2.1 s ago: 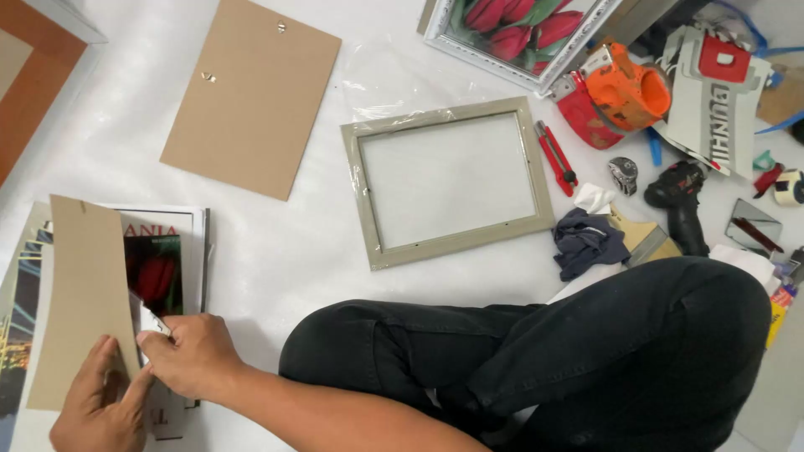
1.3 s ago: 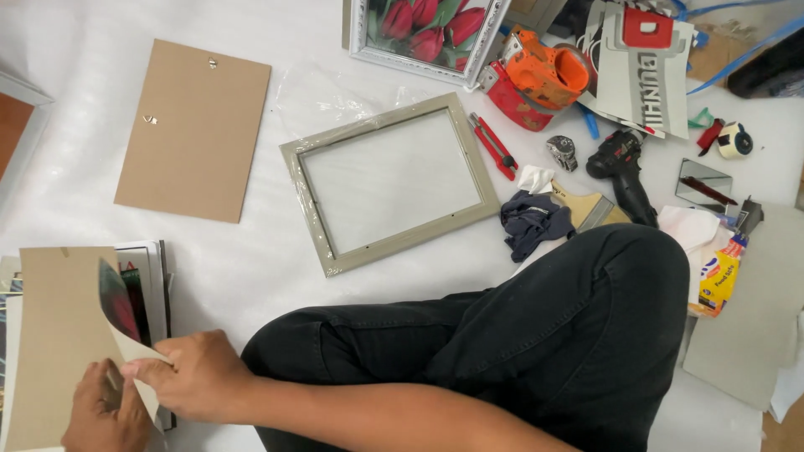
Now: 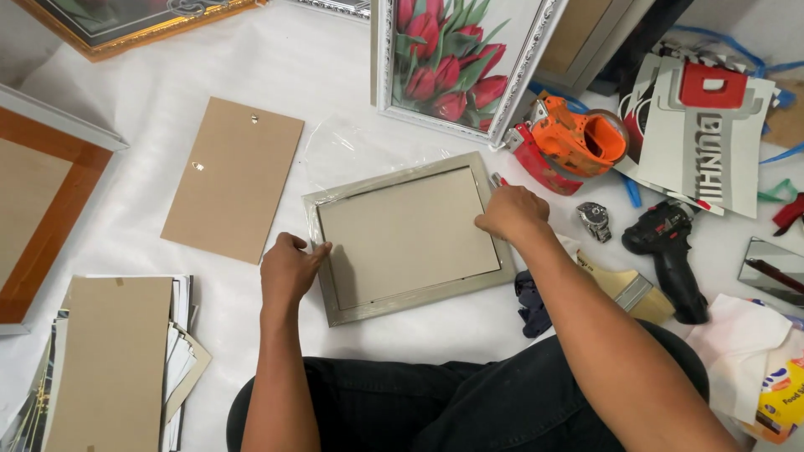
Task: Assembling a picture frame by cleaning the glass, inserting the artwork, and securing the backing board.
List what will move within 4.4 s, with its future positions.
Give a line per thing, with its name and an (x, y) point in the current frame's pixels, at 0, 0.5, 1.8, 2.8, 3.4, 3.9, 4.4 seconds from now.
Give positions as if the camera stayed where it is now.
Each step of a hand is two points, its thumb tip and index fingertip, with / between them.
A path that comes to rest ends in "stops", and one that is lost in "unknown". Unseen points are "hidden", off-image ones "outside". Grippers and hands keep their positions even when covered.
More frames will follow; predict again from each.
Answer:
tulip artwork sheet with beige back: (410, 239) (406, 234) (403, 237) (402, 257) stops
brown backing board with metal hangers: (234, 178) (234, 178) (234, 178) (234, 178) (223, 194) (219, 173) (285, 170)
left hand: (325, 245)/(302, 250) (343, 253)/(313, 255) (429, 252)/(423, 250) (330, 232)/(296, 216) (238, 237)/(218, 267) (199, 235)/(201, 236) (213, 228)/(199, 203)
right hand: (488, 219)/(503, 212) (477, 219)/(499, 206) (471, 168)/(483, 163) (444, 241)/(443, 219) (433, 259)/(433, 234) (441, 272)/(444, 246) (431, 171)/(478, 82)

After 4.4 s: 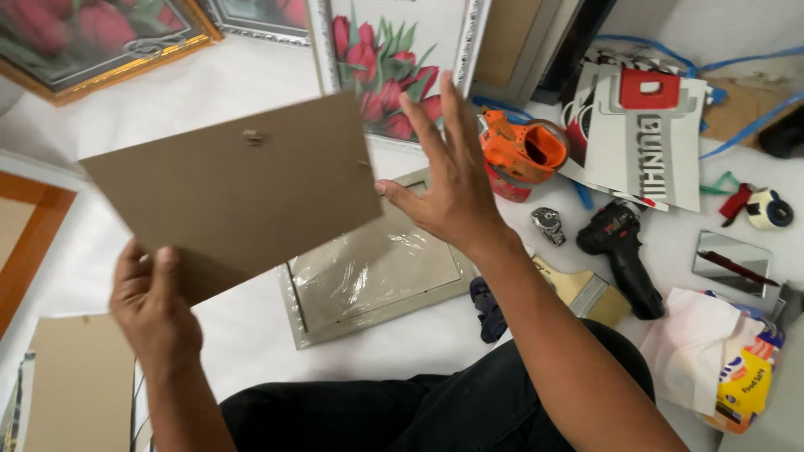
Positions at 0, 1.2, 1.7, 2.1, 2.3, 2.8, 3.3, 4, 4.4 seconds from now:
brown backing board with metal hangers: (239, 191) (345, 216) (353, 209) (366, 210) (366, 201) (356, 209) (358, 214) (346, 228) (352, 219)
left hand: (166, 251)/(153, 229) (404, 315)/(400, 279) (391, 305)/(395, 284) (398, 309)/(403, 284) (403, 315)/(406, 285) (398, 319)/(400, 288) (401, 314)/(402, 288) (392, 303)/(375, 267) (315, 285)/(283, 279)
right hand: (375, 183)/(403, 97) (355, 191)/(343, 170) (367, 190)/(342, 156) (371, 189)/(346, 159) (370, 182)/(348, 150) (359, 202)/(334, 162) (363, 206)/(337, 167) (430, 201)/(432, 185) (449, 225)/(460, 218)

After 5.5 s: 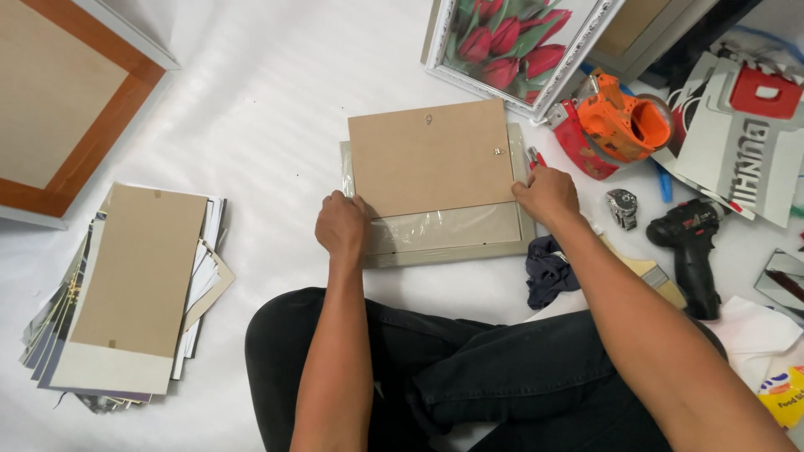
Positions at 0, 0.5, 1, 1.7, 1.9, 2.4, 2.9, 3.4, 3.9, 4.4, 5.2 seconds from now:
brown backing board with metal hangers: (431, 158) (438, 165) (442, 168) (446, 195) (450, 202) (443, 199) (441, 200) (444, 201) (445, 194) (447, 185) (447, 185)
left hand: (353, 199)/(348, 208) (476, 269)/(479, 232) (480, 260)/(479, 242) (485, 264)/(486, 238) (485, 265)/(486, 234) (464, 237)/(450, 219) (375, 196)/(352, 169) (378, 210)/(346, 189) (366, 204)/(354, 183) (379, 227)/(365, 193) (388, 239)/(368, 201)
right hand: (522, 188)/(528, 191) (472, 155)/(469, 105) (442, 169)/(432, 114) (445, 191)/(434, 141) (447, 199)/(438, 151) (423, 190)/(420, 148) (409, 195)/(406, 162) (508, 196)/(505, 163) (574, 195)/(561, 183) (537, 213)/(527, 183) (516, 225)/(519, 196)

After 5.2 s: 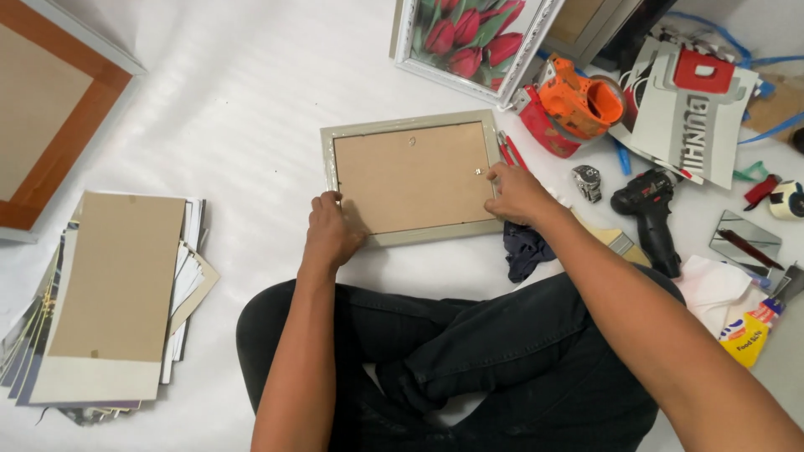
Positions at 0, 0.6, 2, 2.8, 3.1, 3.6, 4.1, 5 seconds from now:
plastic-wrapped picture frame: (413, 178) (413, 178) (413, 178) (413, 178) (413, 178) (424, 173) (449, 138) (441, 101)
brown backing board with metal hangers: (413, 178) (413, 178) (413, 178) (413, 178) (413, 178) (424, 173) (448, 138) (429, 85)
left hand: (364, 235)/(340, 199) (375, 230)/(353, 221) (365, 204)/(356, 132) (363, 201)/(364, 135) (366, 191)/(331, 160) (351, 191)/(330, 198) (376, 183)/(352, 196) (467, 142)/(431, 67)
right hand: (487, 208)/(488, 180) (470, 215)/(484, 212) (467, 179)/(461, 118) (473, 180)/(464, 119) (512, 157)/(522, 151) (488, 182)/(509, 177) (521, 127)/(528, 121) (478, 177)/(475, 169)

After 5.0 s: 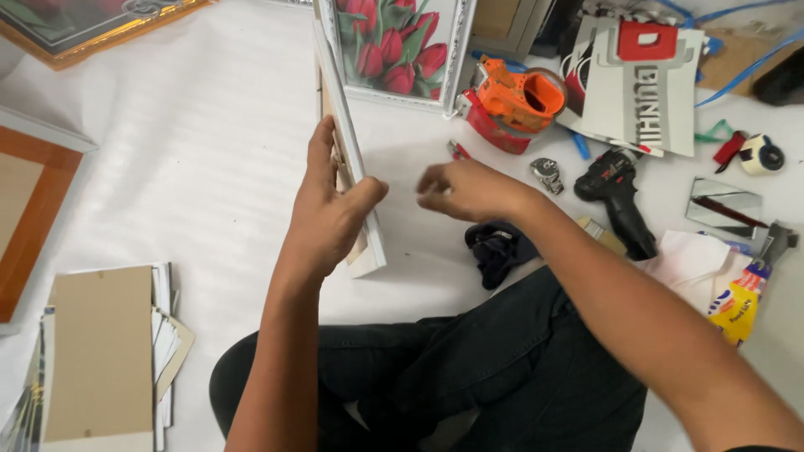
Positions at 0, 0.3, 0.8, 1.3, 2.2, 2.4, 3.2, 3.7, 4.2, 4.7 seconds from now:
plastic-wrapped picture frame: (348, 151) (308, 165) (280, 168) (284, 170) (282, 183) (271, 174) (283, 183) (281, 182) (267, 172) (270, 181)
dark navy cloth: (499, 249) (487, 260) (318, 230) (304, 204) (339, 207) (249, 74) (350, 241) (340, 275) (267, 191) (331, 173)
left hand: (376, 189)/(337, 117) (323, 199)/(286, 127) (288, 198)/(260, 126) (283, 205)/(262, 130) (274, 221)/(251, 141) (280, 222)/(262, 141) (278, 219)/(260, 139) (273, 212)/(248, 137) (261, 212)/(256, 144) (251, 220)/(240, 141)
right hand: (424, 203)/(424, 194) (494, 252)/(482, 233) (318, 221)/(303, 156) (299, 187)/(312, 157) (338, 194)/(336, 216) (268, 112)/(263, 80) (352, 248)/(346, 242) (346, 276)/(340, 259) (286, 189)/(279, 150) (337, 180)/(342, 163)

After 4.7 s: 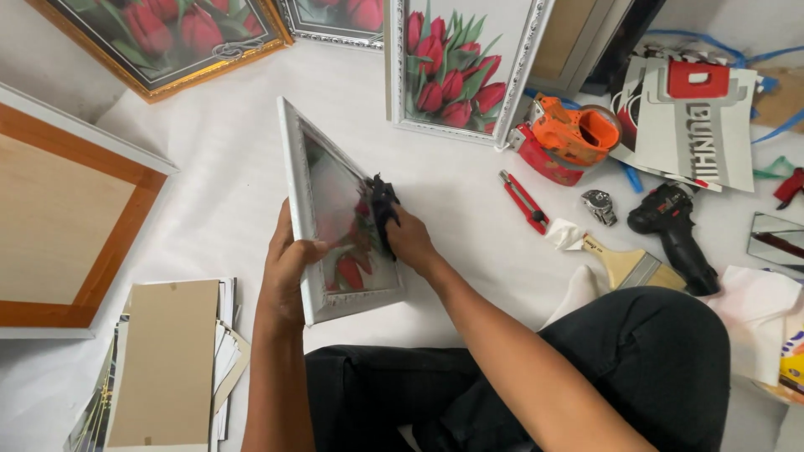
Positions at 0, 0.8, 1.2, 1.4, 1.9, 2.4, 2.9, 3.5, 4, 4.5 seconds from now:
plastic-wrapped picture frame: (342, 220) (397, 215) (475, 212) (477, 205) (470, 214) (459, 226) (418, 242) (411, 238) stops
brown backing board with metal hangers: hidden hidden (468, 211) (475, 205) (469, 214) (457, 226) (416, 242) (410, 238) stops
dark navy cloth: (383, 211) (551, 274) stops
left hand: (328, 255)/(317, 184) (418, 227)/(377, 164) (555, 212)/(473, 163) (486, 232)/(422, 194) (387, 258)/(371, 253) (383, 252)/(371, 261) (345, 272)/(330, 263) (349, 274)/(344, 255) (392, 302)/(349, 257) (388, 298)/(357, 262)
right hand: (387, 217)/(390, 201) (462, 212)/(455, 200) (535, 167)/(518, 168) (534, 177)/(531, 175) (545, 199)/(553, 183) (533, 205)/(540, 194) (502, 241)/(497, 225) (496, 234)/(487, 218) (471, 278)/(481, 253) (468, 277)/(478, 247)

